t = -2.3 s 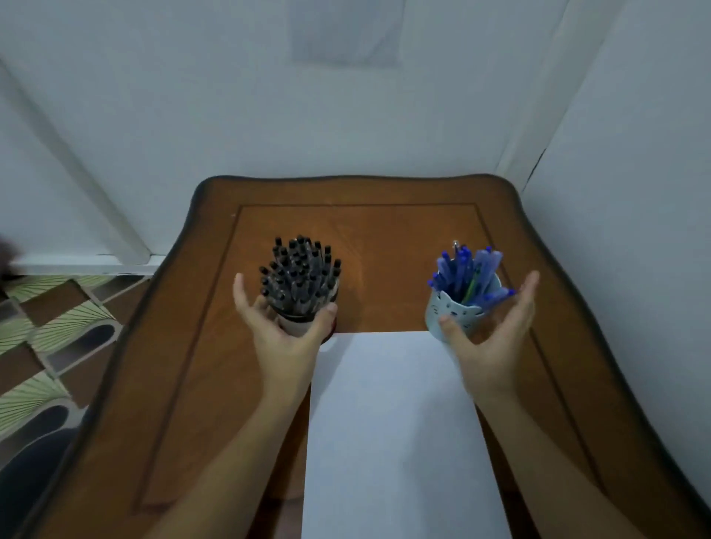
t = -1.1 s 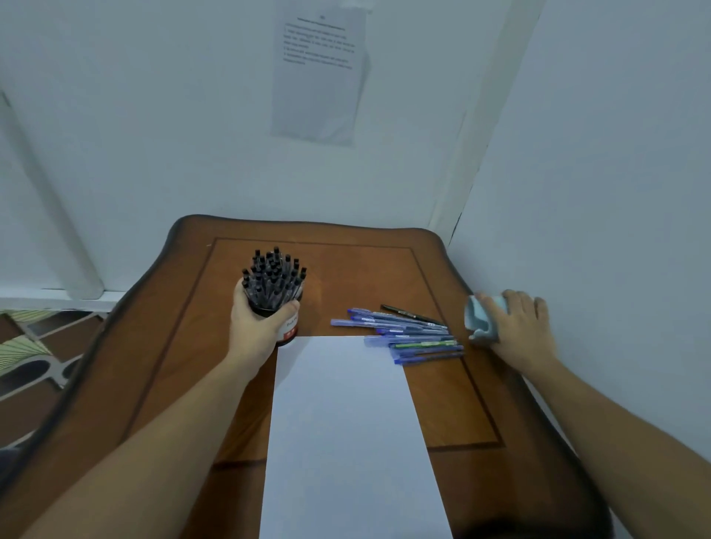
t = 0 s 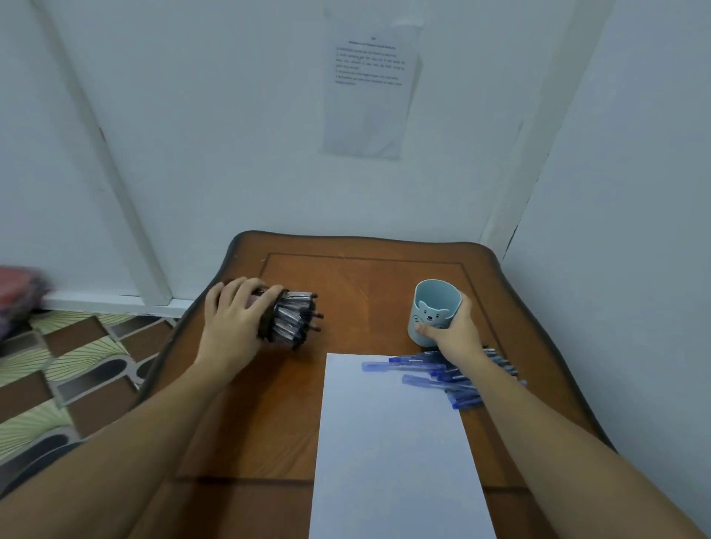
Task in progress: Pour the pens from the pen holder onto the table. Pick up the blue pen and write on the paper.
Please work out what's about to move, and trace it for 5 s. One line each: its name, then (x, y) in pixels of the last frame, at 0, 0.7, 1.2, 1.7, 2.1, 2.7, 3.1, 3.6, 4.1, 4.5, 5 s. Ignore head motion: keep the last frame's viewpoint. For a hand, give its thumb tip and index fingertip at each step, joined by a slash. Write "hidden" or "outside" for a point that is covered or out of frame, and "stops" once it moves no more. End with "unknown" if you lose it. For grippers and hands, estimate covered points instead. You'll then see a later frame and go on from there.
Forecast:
black pen holder with red and white label: (258, 315) (163, 290) (164, 272) (191, 277) (203, 234) (377, 307) stops
white sheet of paper: (396, 445) (396, 445) (396, 445) (396, 445) (396, 445) (396, 445) (396, 445) (397, 469) (445, 497) (454, 518) (461, 519)
bunch of black pens: (292, 317) (248, 346) (251, 347) (256, 357) stops
dark blue ballpoint pen: (481, 398) (481, 398) (481, 398) (481, 398) (481, 398) (481, 398) (481, 398) (481, 398) (468, 378) (455, 389) (458, 448)
left hand: (271, 337)/(275, 289) (150, 344)/(195, 287) (141, 314)/(193, 278) (164, 309)/(210, 288) (214, 263)/(245, 235) (391, 322)/(366, 279) (387, 325)/(348, 270) (359, 432)/(359, 420) (381, 494)/(386, 447) (382, 511)/(382, 465) (328, 477)/(326, 429)
right hand: (418, 327)/(450, 291) (418, 329)/(450, 292) (416, 327)/(449, 291) (412, 325)/(446, 289) (411, 325)/(444, 288) (408, 324)/(440, 287) (420, 326)/(457, 291) (472, 406)/(463, 399) (468, 374)/(465, 372) (456, 387)/(440, 371) (434, 394)/(420, 391)

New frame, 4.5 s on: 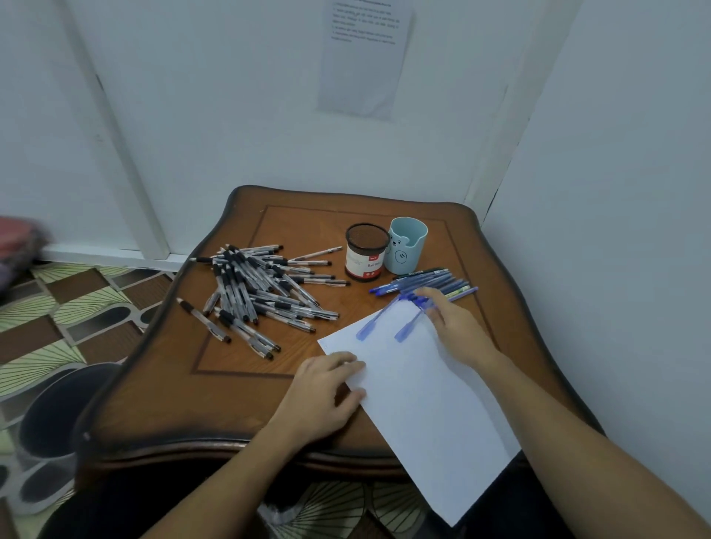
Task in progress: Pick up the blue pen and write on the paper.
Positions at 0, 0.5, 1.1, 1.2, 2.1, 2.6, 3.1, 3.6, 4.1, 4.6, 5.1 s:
dark blue ballpoint pen: (427, 302) (426, 336) (362, 326) (365, 323) (357, 325) (356, 331) (354, 331) (355, 331) (354, 331) (354, 331) (366, 324)
left hand: (365, 388)/(366, 362) (323, 367)/(321, 339) (323, 363)/(321, 334) (323, 362)/(321, 333) (324, 363)/(324, 337) stops
right hand: (429, 306)/(416, 295) (410, 307)/(399, 305) (330, 308)/(332, 323) (323, 313)/(336, 328) (335, 329)/(343, 337) (332, 335)/(344, 346) (330, 336)/(340, 344) (332, 335)/(343, 341) (332, 335)/(341, 342) (332, 334)/(344, 341) (346, 317)/(348, 329)

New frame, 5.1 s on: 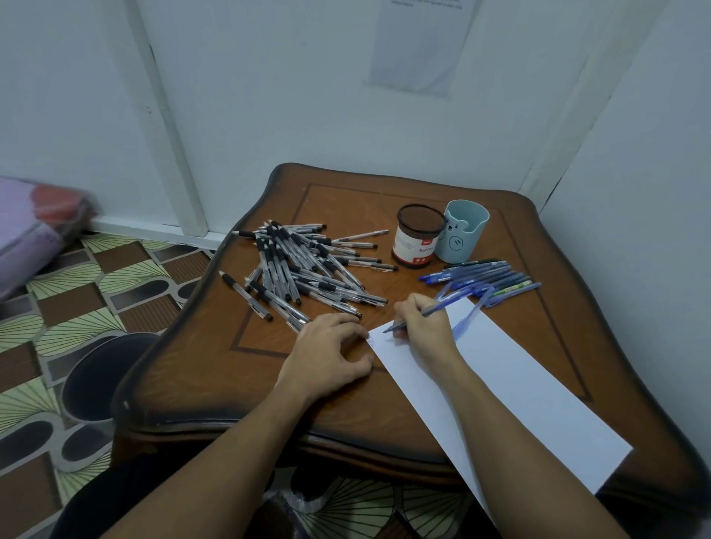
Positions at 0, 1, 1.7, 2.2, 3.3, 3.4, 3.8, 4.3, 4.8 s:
dark blue ballpoint pen: (425, 312) (591, 365) (612, 394) (627, 415) stops
translucent light blue pen: (472, 313) (472, 313) (472, 313) (464, 308) (429, 296) (442, 313) (419, 322) (413, 323) (410, 324)
translucent blue pen cap: (460, 329) (460, 329) (460, 329) (449, 306) (458, 318) stops
right hand: (397, 304)/(399, 317) (571, 343)/(558, 342) (549, 335)/(545, 338) (465, 307)/(460, 305) (420, 300)/(405, 299) (418, 286)/(401, 304) (378, 304)/(388, 321) (381, 325)/(396, 333) (380, 326)/(393, 335)

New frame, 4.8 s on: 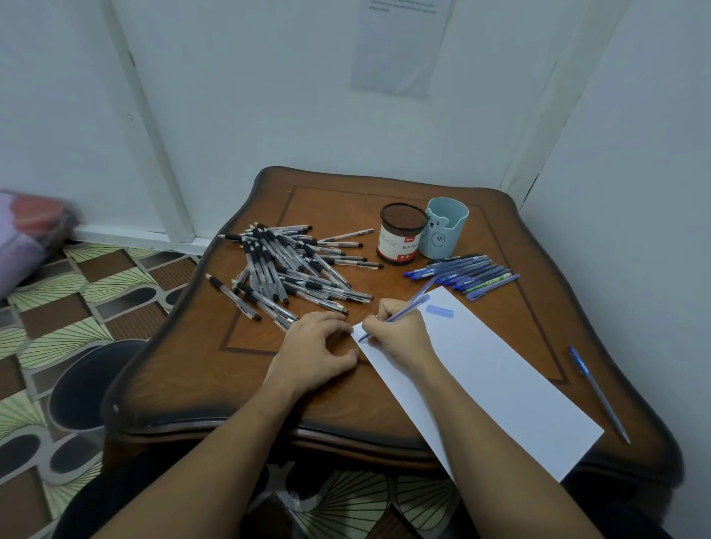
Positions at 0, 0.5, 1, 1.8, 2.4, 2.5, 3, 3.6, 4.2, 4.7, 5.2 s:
translucent light blue pen: (394, 318) (397, 319) (397, 318) (398, 318) (460, 307) (461, 317) (400, 332) (410, 318) (382, 321) (381, 320) (532, 326)
translucent blue pen cap: (440, 311) (440, 311) (440, 311) (440, 311) (440, 311) (440, 311) (363, 329) (348, 327) (349, 324) (350, 323) (514, 303)
left hand: (359, 347)/(355, 323) (359, 347)/(355, 323) (359, 347)/(355, 323) (360, 346)/(355, 321) (361, 345)/(357, 322) (361, 346)/(357, 322) (353, 334)/(356, 311) (337, 321)/(350, 314) (329, 321)/(345, 317) (333, 320)/(345, 313) (364, 350)/(368, 326)
right hand: (366, 321)/(378, 329) (368, 320)/(379, 328) (369, 321)/(381, 330) (370, 319)/(380, 329) (436, 299)/(434, 295) (445, 313)/(443, 298) (374, 335)/(373, 318) (394, 318)/(388, 316) (374, 313)/(356, 316) (376, 315)/(374, 308) (539, 338)/(531, 331)

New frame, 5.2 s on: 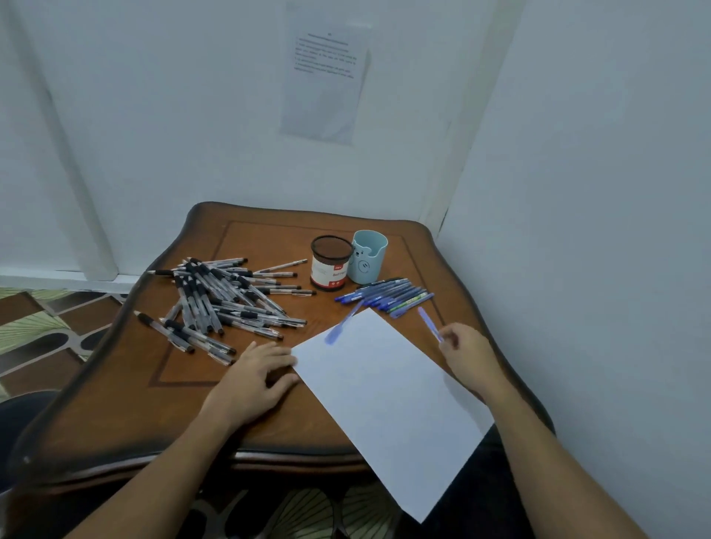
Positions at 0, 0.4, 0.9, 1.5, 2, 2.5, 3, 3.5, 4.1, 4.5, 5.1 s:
translucent light blue pen: (438, 335) (499, 379) (500, 388) stops
translucent light blue pen: (345, 320) (345, 320) (345, 320) (357, 323) (391, 336) (354, 327) (323, 343) stops
translucent blue pen cap: (424, 317) (486, 358) stops
translucent blue pen cap: (333, 335) (333, 335) (333, 335) (345, 324) (359, 327) (356, 327) stops
left hand: (297, 370)/(301, 348) (296, 374)/(293, 356) (298, 373)/(290, 349) (298, 372)/(292, 350) (292, 369)/(299, 356) (288, 369)/(297, 358) stops
right hand: (445, 344)/(439, 339) (504, 379)/(497, 380) (371, 327)/(354, 316) (354, 320)/(356, 327) (368, 325)/(386, 304) (338, 314)/(327, 326) (301, 340)/(311, 354) (302, 353)/(317, 363) stops

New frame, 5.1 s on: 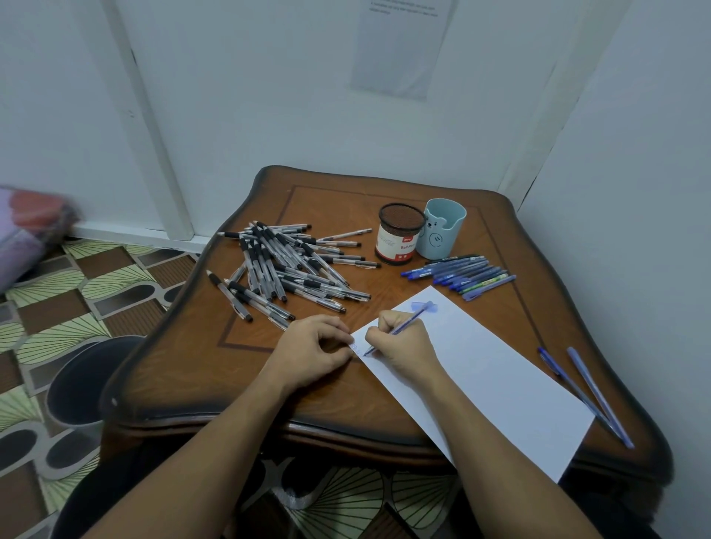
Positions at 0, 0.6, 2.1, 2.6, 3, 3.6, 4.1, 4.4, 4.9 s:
translucent light blue pen: (398, 330) (407, 324) (427, 310) (392, 321) (386, 321) (417, 314) (607, 385) (608, 394) (596, 366)
translucent blue pen cap: (424, 307) (424, 307) (352, 324) (358, 326) (355, 325) (390, 305) (586, 360) (586, 360) hidden
left hand: (352, 347)/(356, 336) (352, 347)/(356, 337) (343, 321)/(350, 324) (345, 323)/(354, 324) (341, 321)/(351, 324) (371, 350)/(366, 315) (373, 358)/(363, 329) stops
right hand: (369, 330)/(382, 342) (378, 318)/(385, 332) (407, 306)/(383, 302) (374, 316)/(363, 319) (378, 306)/(358, 315) (429, 316)/(420, 315) (619, 389)/(608, 397) (608, 369)/(606, 388) (478, 297)/(468, 294)

